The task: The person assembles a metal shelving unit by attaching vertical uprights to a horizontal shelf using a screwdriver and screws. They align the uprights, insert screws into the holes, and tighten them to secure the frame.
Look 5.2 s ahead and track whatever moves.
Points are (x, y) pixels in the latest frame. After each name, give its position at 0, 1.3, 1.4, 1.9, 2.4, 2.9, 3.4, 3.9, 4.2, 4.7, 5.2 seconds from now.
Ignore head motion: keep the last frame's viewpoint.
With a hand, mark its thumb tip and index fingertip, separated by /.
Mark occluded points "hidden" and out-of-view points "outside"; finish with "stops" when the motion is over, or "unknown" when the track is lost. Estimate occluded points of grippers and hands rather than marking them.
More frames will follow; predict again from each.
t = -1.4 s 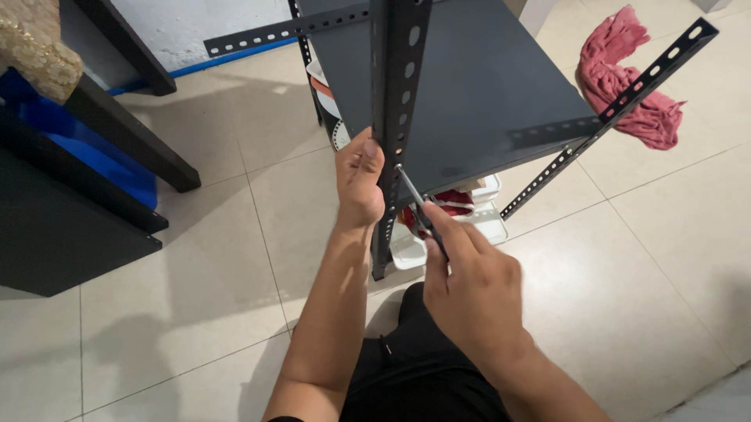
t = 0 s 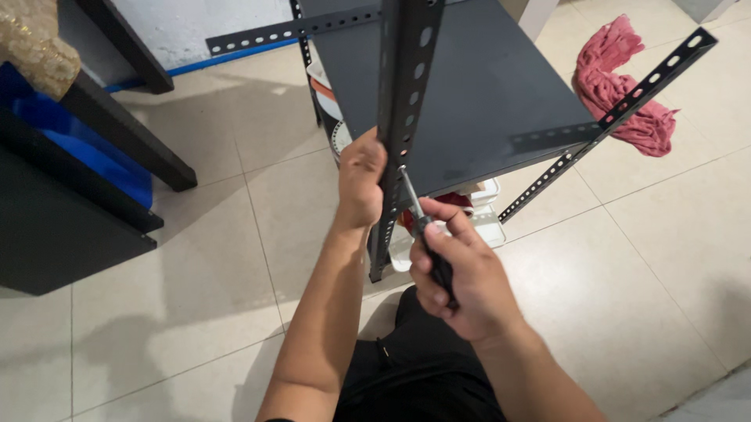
black-handled screwdriver: (429, 232) (433, 172) (493, 129) (420, 228) (421, 228) (420, 227) (423, 230) (424, 236) stops
left hand: (371, 143)/(405, 147) (384, 140)/(393, 165) (384, 136)/(382, 165) (383, 137)/(385, 167) (379, 140)/(389, 167) (379, 142)/(393, 165) (380, 141)/(397, 159) (384, 139)/(390, 166) (380, 144)/(392, 165) stops
right hand: (433, 228)/(417, 207) (427, 163)/(423, 146) (475, 126)/(487, 96) (421, 240)/(412, 209) (420, 237)/(416, 206) (417, 237)/(411, 202) (428, 226)/(415, 205) (429, 223)/(414, 205) stops

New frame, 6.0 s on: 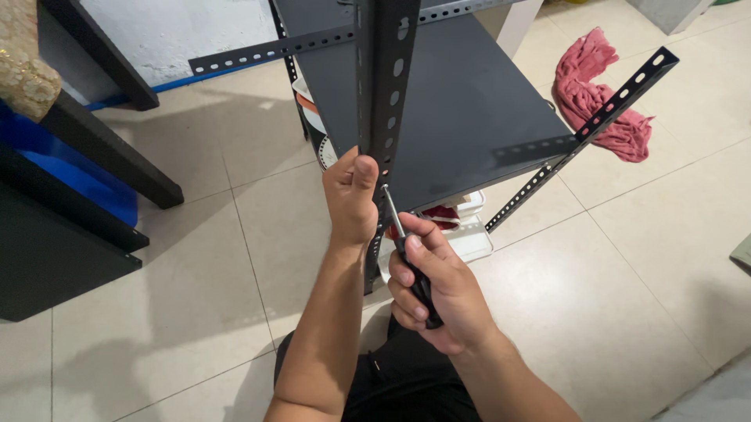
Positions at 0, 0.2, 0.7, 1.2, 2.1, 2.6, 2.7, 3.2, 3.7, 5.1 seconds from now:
black-handled screwdriver: (410, 256) (410, 255) (409, 260) (412, 258) (479, 211) (432, 203) (462, 181) (420, 211) (448, 229) (625, 173)
left hand: (363, 162)/(378, 180) (365, 160)/(378, 180) (365, 163)/(371, 185) (365, 166)/(375, 184) (367, 172)/(384, 140) (361, 216)/(310, 113) (344, 202)/(306, 122) (378, 184)/(377, 176) (373, 174)/(370, 160) (331, 127)/(341, 118)
right hand: (416, 238)/(398, 222) (416, 239)/(400, 221) (412, 242)/(396, 224) (414, 241)/(398, 224) (453, 218)/(459, 185) (400, 203)/(424, 188) (429, 179)/(441, 176) (393, 200)/(398, 197) (450, 236)/(442, 203) (611, 167)/(629, 152)

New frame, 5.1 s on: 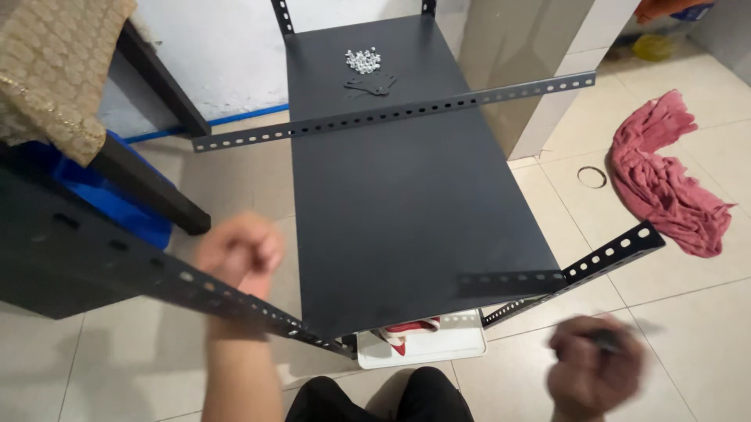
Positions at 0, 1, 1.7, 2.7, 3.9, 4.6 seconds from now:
black-handled screwdriver: (604, 340) (575, 168) (500, 128) outside outside (692, 187)
slotted metal upright: (397, 113) (397, 113) (429, 127) outside outside (732, 241)
left hand: (245, 247)/(262, 236) (436, 294)/(423, 280) (448, 281)/(433, 272) (358, 73)/(356, 64) (517, 226)/(514, 212) (561, 291)/(560, 280)
right hand: (589, 326)/(613, 312) (549, 159)/(546, 166) (487, 136)/(489, 120) outside/(748, 266) outside (750, 137)/(682, 153)

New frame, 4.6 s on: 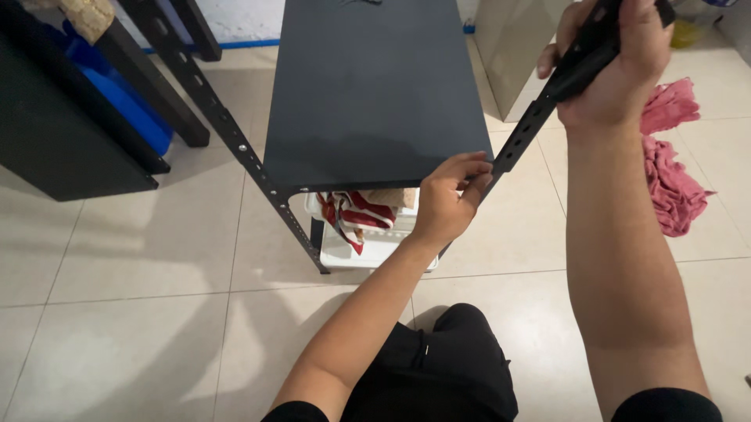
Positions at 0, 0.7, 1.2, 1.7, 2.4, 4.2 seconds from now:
black-handled screwdriver: (598, 61) (581, 51) (588, 39) (594, 28) (608, 16) hidden
slotted metal upright: (581, 53) (567, 81) (565, 75) (563, 70) (567, 61) hidden
left hand: (486, 175)/(487, 166) (490, 176)/(483, 169) (512, 163)/(504, 159) (518, 148)/(509, 146) (278, 168)/(242, 151) (514, 156)/(510, 150)
right hand: (645, 2)/(597, 29) outside/(606, 19) unknown

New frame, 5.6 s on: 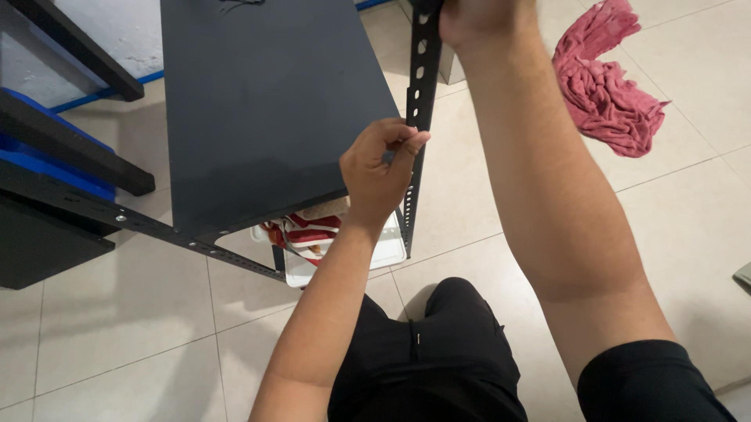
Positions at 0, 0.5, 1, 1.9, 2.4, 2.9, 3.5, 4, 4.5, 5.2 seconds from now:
black-handled screwdriver: hidden hidden (478, 14) (460, 139) (459, 143) (458, 138) (453, 142) (453, 146) (436, 176) (444, 168)
slotted metal upright: (425, 47) (429, 48) (420, 33) (430, 32) (427, 33) (429, 35) (414, 43) (407, 45) (406, 39) (417, 28)
single silver screw: (418, 132) hidden hidden hidden (413, 130) hidden hidden (405, 141) (404, 138) (407, 132)
left hand: (426, 132)/(411, 137) (424, 127)/(415, 133) (413, 121)/(407, 125) (411, 131)/(410, 134) (410, 136)/(413, 117) (408, 127)/(413, 121) (428, 94)/(404, 96) (422, 82)/(405, 98) (409, 87)/(403, 82) (417, 67)/(401, 75)

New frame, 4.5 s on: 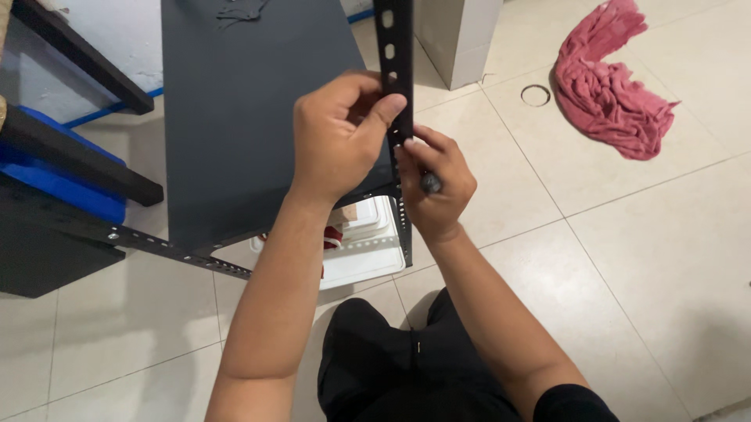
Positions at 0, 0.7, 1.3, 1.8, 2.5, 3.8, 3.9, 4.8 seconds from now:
black-handled screwdriver: (431, 183) (439, 175) (442, 148) (442, 148) (449, 155) (458, 175) (457, 170) (453, 157)
slotted metal upright: (395, 49) (406, 38) (396, 38) (395, 38) (429, 23) (506, 87) (497, 57) (460, 14)
pile of silver screws and nuts: hidden outside outside outside outside (258, 14) (261, 29) (267, 141)
left hand: (398, 97)/(393, 92) (405, 77)/(390, 86) (393, 75)/(383, 86) (395, 79)/(391, 88) (288, 79)/(287, 81) (263, 19)/(269, 12) (268, 38)/(274, 30) (277, 84)/(278, 91)
right hand: (399, 150)/(409, 138) (404, 147)/(412, 137) (400, 141)/(408, 108) (400, 142)/(408, 111) (408, 149)/(414, 116) (423, 160)/(429, 140) (419, 160)/(420, 146) (414, 146)/(411, 135)

